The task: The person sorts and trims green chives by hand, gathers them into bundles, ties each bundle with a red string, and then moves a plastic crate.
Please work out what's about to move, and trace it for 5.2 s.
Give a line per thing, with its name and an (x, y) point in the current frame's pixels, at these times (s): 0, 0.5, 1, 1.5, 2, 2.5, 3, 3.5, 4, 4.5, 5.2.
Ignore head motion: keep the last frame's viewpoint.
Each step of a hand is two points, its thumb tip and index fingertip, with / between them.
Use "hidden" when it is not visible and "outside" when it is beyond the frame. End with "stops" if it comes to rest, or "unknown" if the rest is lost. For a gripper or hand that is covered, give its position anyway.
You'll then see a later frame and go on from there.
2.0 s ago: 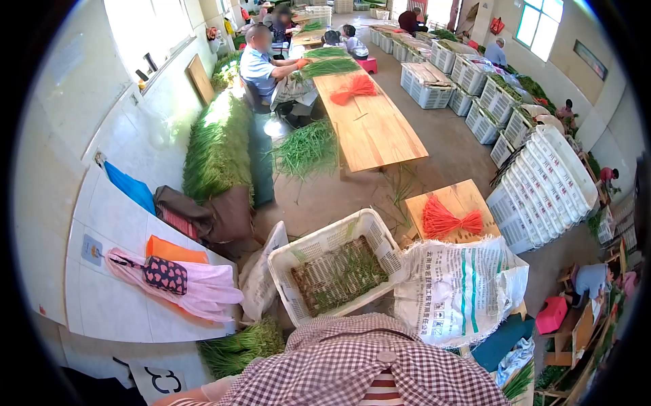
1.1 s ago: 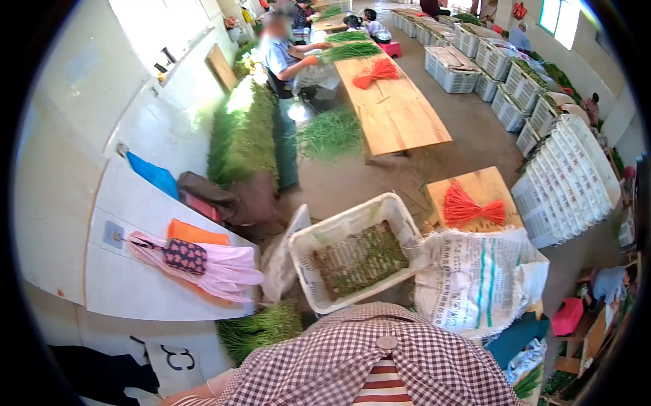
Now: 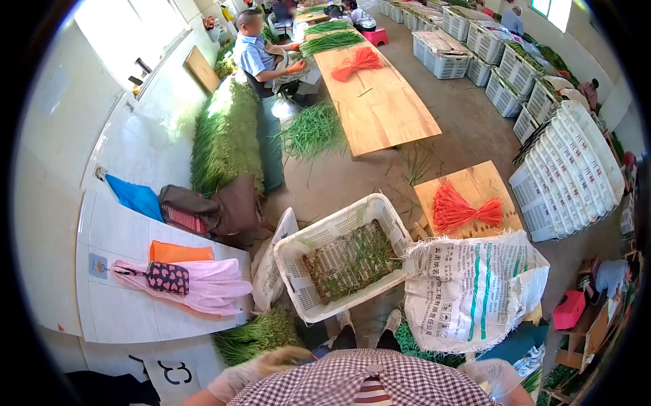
white plastic crate: (346, 258) (346, 258) (346, 258) (346, 258) (346, 258) (349, 251) (344, 234) (366, 247) (378, 285) (379, 300) (373, 302)
left hand: (298, 364)/(305, 355) (315, 362)/(318, 353) (331, 370)/(333, 364) (320, 360)/(317, 352) (293, 293)/(284, 289) (296, 277)/(293, 271) (364, 261)/(358, 248) (368, 289)/(369, 264) (327, 254)/(325, 254) (346, 269)/(340, 275) (383, 320)/(377, 309)
right hand: (447, 370)/(442, 365) (381, 367)/(374, 360) (391, 356)/(390, 352) (381, 350)/(383, 347) (370, 299)/(374, 301) (381, 275)/(386, 279) (371, 280)/(376, 279) (378, 271)/(378, 272) (395, 317)/(396, 315) (405, 328)/(406, 331) (410, 347)/(404, 344)

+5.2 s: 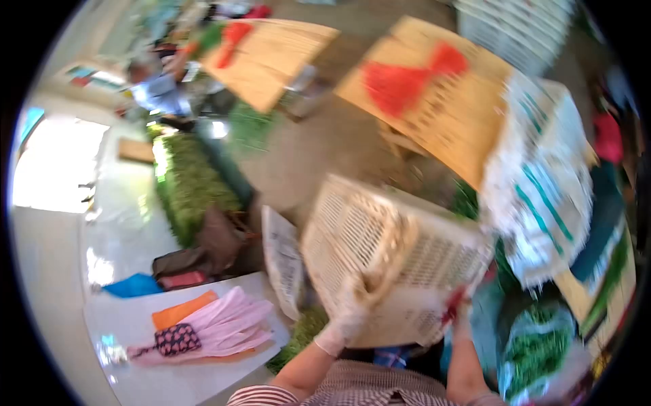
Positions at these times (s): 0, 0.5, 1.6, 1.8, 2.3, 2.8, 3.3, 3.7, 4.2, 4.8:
white plastic crate: (392, 262) (377, 253) (288, 236) (291, 241) (208, 253) (147, 256) (140, 129) (222, 38) (241, 26) (253, 4)
white woven sack with green stripes: (536, 181) (536, 181) (536, 181) (536, 181) (536, 181) (536, 181) (536, 181) (536, 181) (536, 181) (491, 112)
left hand: (389, 290)/(373, 279) (334, 261)/(315, 254) (264, 253)/(257, 248) (279, 241)/(270, 238) (141, 266)/(143, 264) (81, 328)/(80, 317) (72, 220)/(76, 210) (138, 91)/(142, 91) (166, 71)/(172, 71) (174, 35)/(173, 40)
right hand: (468, 291)/(459, 290) (437, 284)/(437, 283) (274, 241)/(273, 240) (268, 272)/(278, 255) (377, 271)/(404, 261) (300, 192)/(314, 181) outside outside outside (509, 113)/(547, 107)

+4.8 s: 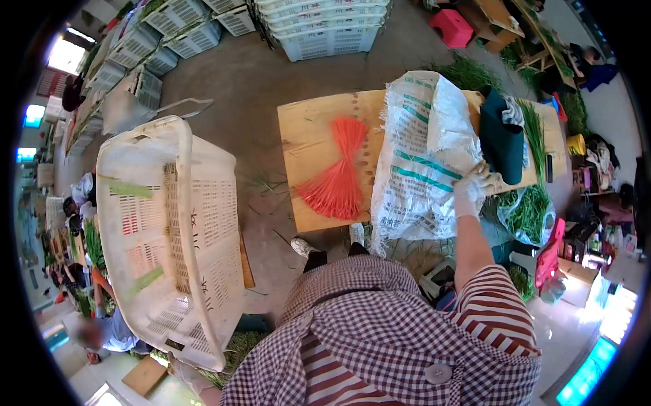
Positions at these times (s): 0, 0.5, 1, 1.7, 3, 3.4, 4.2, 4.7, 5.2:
white plastic crate: (173, 242) (174, 265) (199, 312) (234, 276) (121, 236) (138, 335) outside stops
white woven sack with green stripes: (425, 162) (465, 91) (213, 147) (263, 234) (134, 196) (128, 258) (139, 286) stops
left hand: (158, 344)/(154, 343) (153, 337)/(141, 337) (152, 342)/(139, 341) (228, 363)/(224, 359) (119, 358)/(109, 344) (121, 374)/(111, 359) (156, 398)/(145, 401) (155, 387)/(141, 389) (160, 383)/(145, 384)
right hand: (459, 182)/(483, 164) (457, 36)/(478, 19) (152, 249)/(137, 241) (351, 183)/(354, 157) (272, 156)/(289, 118) (378, 252)/(424, 188) (142, 260)/(114, 258) (239, 227)/(233, 211) (263, 213)/(266, 196)

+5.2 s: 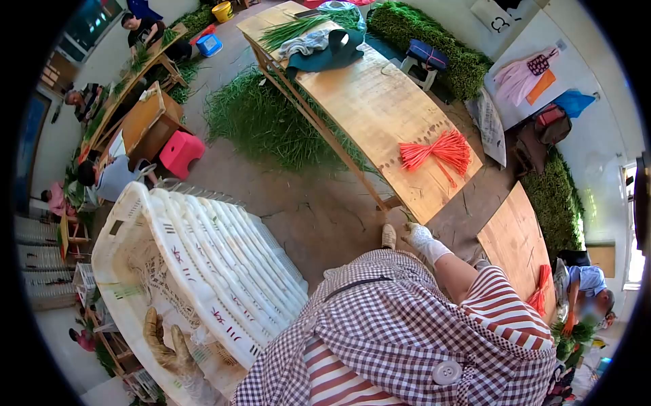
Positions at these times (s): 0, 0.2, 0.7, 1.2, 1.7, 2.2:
bundle of red strings: (435, 154) (435, 154) (411, 176) (321, 207) (375, 142) (375, 142)
left hand: (176, 328)/(153, 313) (208, 319)/(187, 302) (279, 333)/(268, 318) (266, 310)/(261, 296) (286, 302)/(283, 290) (258, 335)/(258, 333)
right hand: (402, 238)/(405, 224) (392, 215)/(395, 202) (419, 177)/(418, 172) (330, 210)/(329, 205) (440, 240)/(448, 233) (407, 269)/(409, 270)

